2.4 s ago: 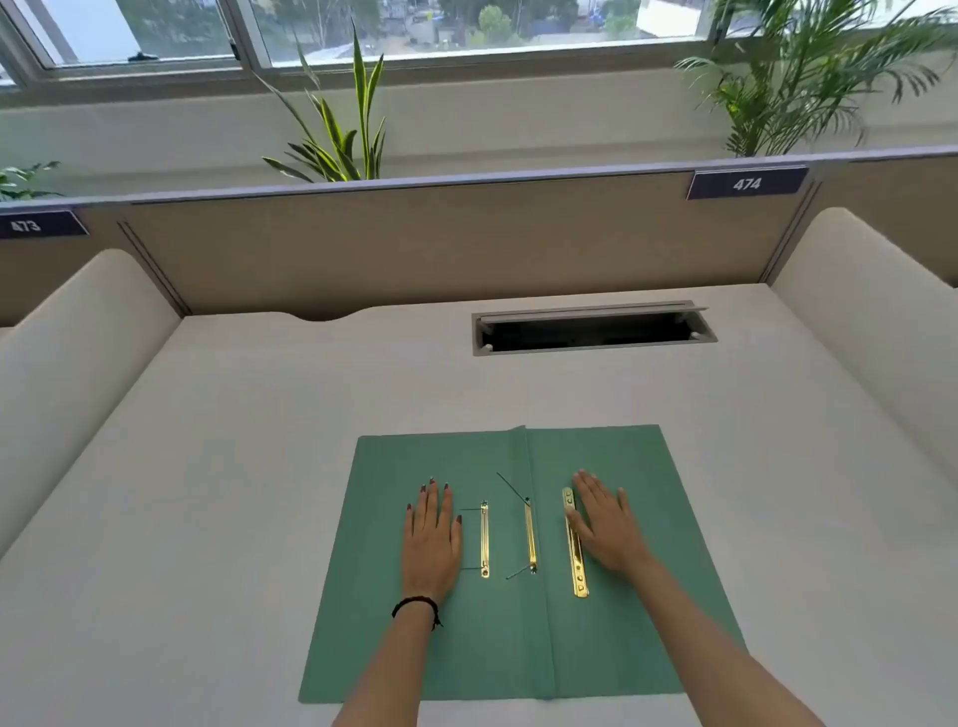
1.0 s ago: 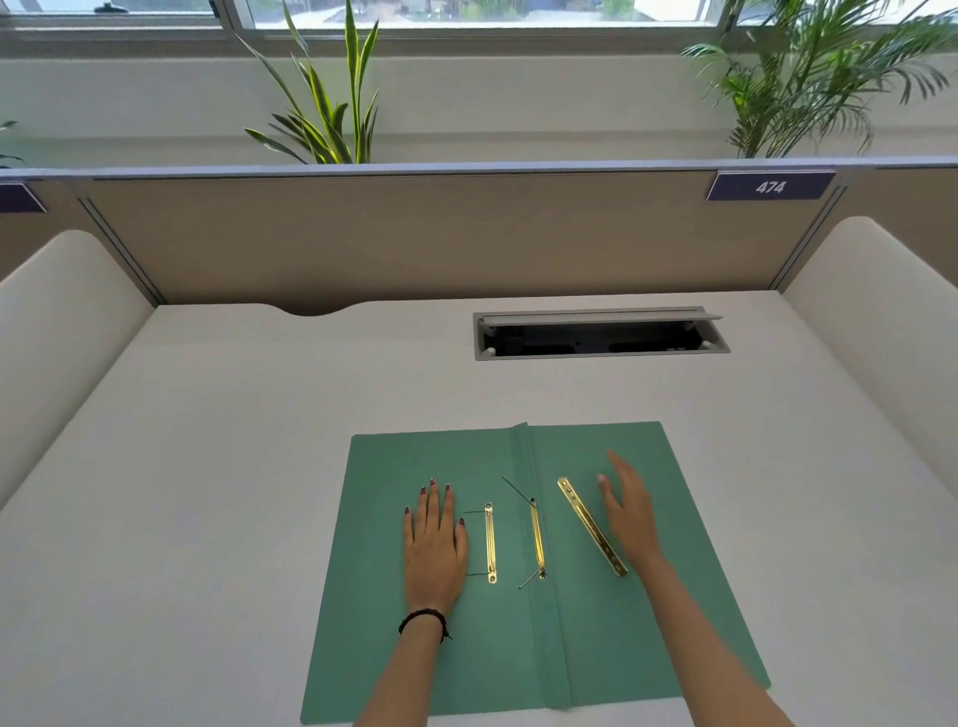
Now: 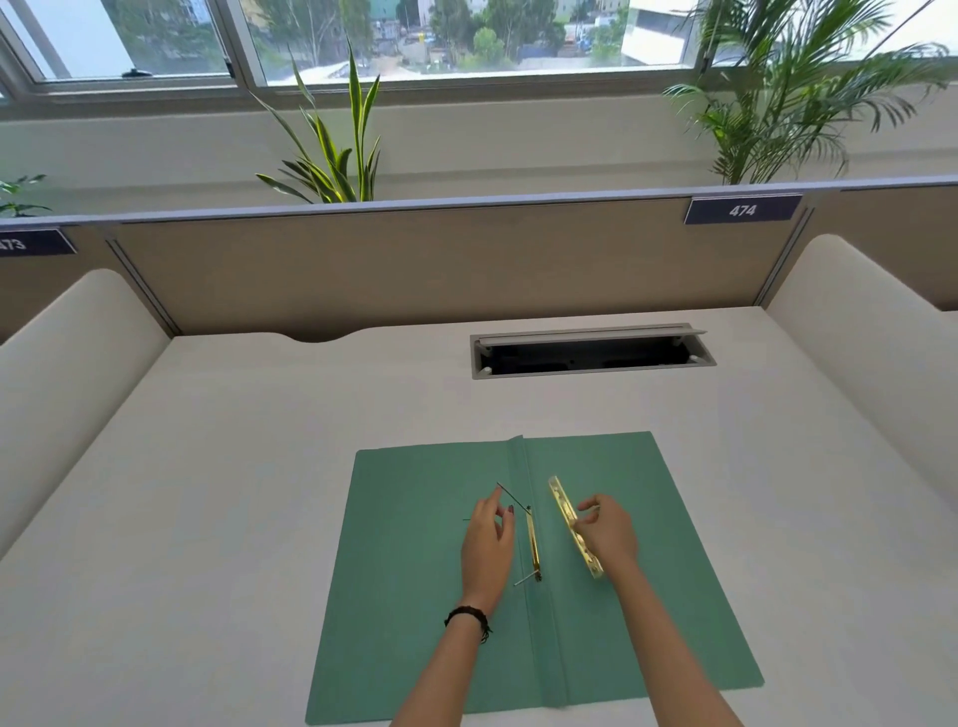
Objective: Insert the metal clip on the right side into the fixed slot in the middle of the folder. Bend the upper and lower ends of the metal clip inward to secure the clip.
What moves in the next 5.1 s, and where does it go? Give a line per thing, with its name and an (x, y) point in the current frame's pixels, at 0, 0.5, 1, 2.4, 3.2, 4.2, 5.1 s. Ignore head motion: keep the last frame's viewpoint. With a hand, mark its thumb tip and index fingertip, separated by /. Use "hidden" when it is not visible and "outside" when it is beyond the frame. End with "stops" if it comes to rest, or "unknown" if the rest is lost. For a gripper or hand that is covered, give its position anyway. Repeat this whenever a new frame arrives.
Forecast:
wide gold metal clip bar: (576, 526) (522, 510) (520, 516) (520, 524) (522, 538) (534, 552) (537, 556)
left hand: (510, 508)/(503, 484) (506, 505)/(511, 478) (508, 504)/(527, 500) (532, 567)/(538, 576) (524, 569)/(532, 553) (534, 534)/(523, 542) (543, 546)/(524, 552)
right hand: (577, 526)/(580, 513) (527, 507)/(527, 496) (525, 514)/(523, 504) (523, 525)/(522, 512) (528, 541)/(526, 526) (526, 517)/(517, 511) (537, 505)/(530, 504)

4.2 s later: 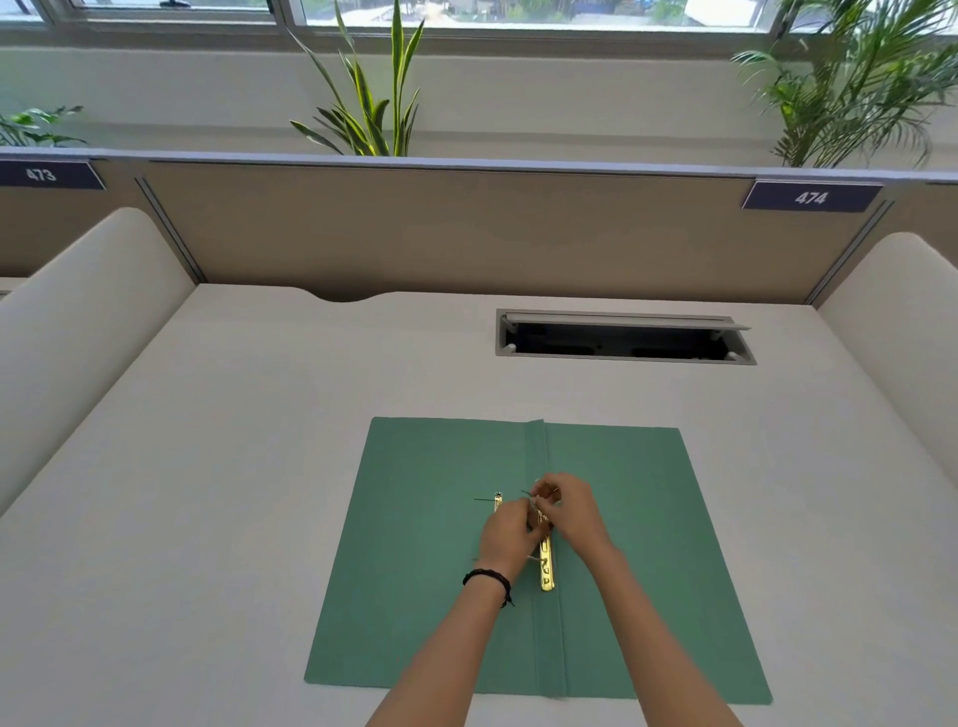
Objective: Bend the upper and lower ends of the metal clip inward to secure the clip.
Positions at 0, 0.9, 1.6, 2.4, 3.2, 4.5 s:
wide gold metal clip bar: (545, 541) (547, 541) (544, 534) (542, 542) (554, 568) (557, 575)
left hand: (546, 522)/(533, 528) (554, 535)/(534, 539) (555, 535)/(538, 542) (555, 529)/(534, 546) (540, 559)/(541, 555) (554, 572)/(546, 557)
right hand: (539, 503)/(530, 497) (552, 492)/(544, 490) (545, 496)/(551, 496) (567, 471)/(554, 482) (552, 588)/(548, 587) (558, 607)/(554, 602)

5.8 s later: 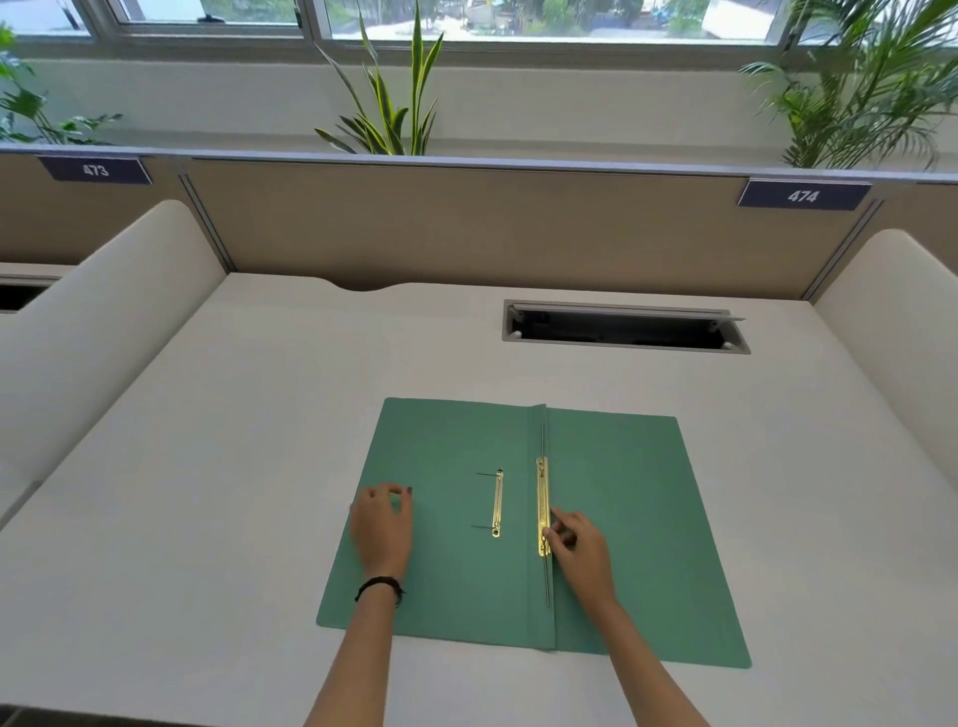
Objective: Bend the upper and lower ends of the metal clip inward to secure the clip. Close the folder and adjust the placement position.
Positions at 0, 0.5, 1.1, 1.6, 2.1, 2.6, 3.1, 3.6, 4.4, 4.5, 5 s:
green paper folder: (539, 519) (528, 519) (521, 525) (526, 526) (570, 528) (604, 523) (561, 521) (554, 526) (576, 495) (569, 491) (503, 423)
left hand: (404, 492)/(400, 495) (337, 518)/(335, 507) (332, 446)/(339, 443) (407, 406)/(424, 400) (520, 442)/(538, 441) (504, 506)/(513, 508) (464, 522)/(463, 517) (481, 537)/(468, 542) (496, 537)/(506, 493) (489, 524)/(499, 483) (439, 488)/(440, 457)
right hand: (546, 531)/(548, 510) (535, 531)/(536, 508) (524, 542)/(524, 518) (552, 534)/(536, 521) (659, 446)/(625, 439) (686, 476)/(678, 456) (658, 543)/(646, 516) (645, 570)/(647, 543) (656, 540)/(658, 515) (650, 524)/(650, 504) (583, 497)/(571, 497)

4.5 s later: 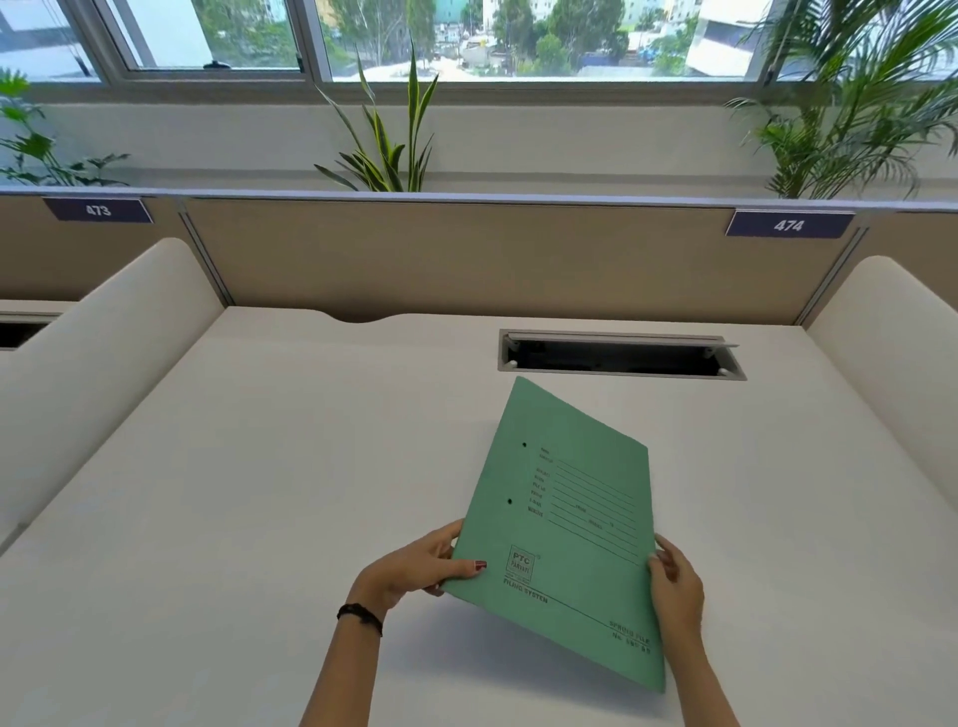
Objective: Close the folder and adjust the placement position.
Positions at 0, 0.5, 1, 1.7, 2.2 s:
green paper folder: (567, 525) (499, 453) (449, 436) (435, 377) (434, 368)
left hand: (484, 564)/(494, 520) (433, 526)/(434, 493) (380, 509)/(378, 500) (355, 451)/(361, 447) (355, 429)/(347, 430)
right hand: (651, 559)/(651, 537) (581, 532)/(569, 532) (522, 502)/(513, 491) (495, 443)/(498, 416) (493, 435)/(500, 413)

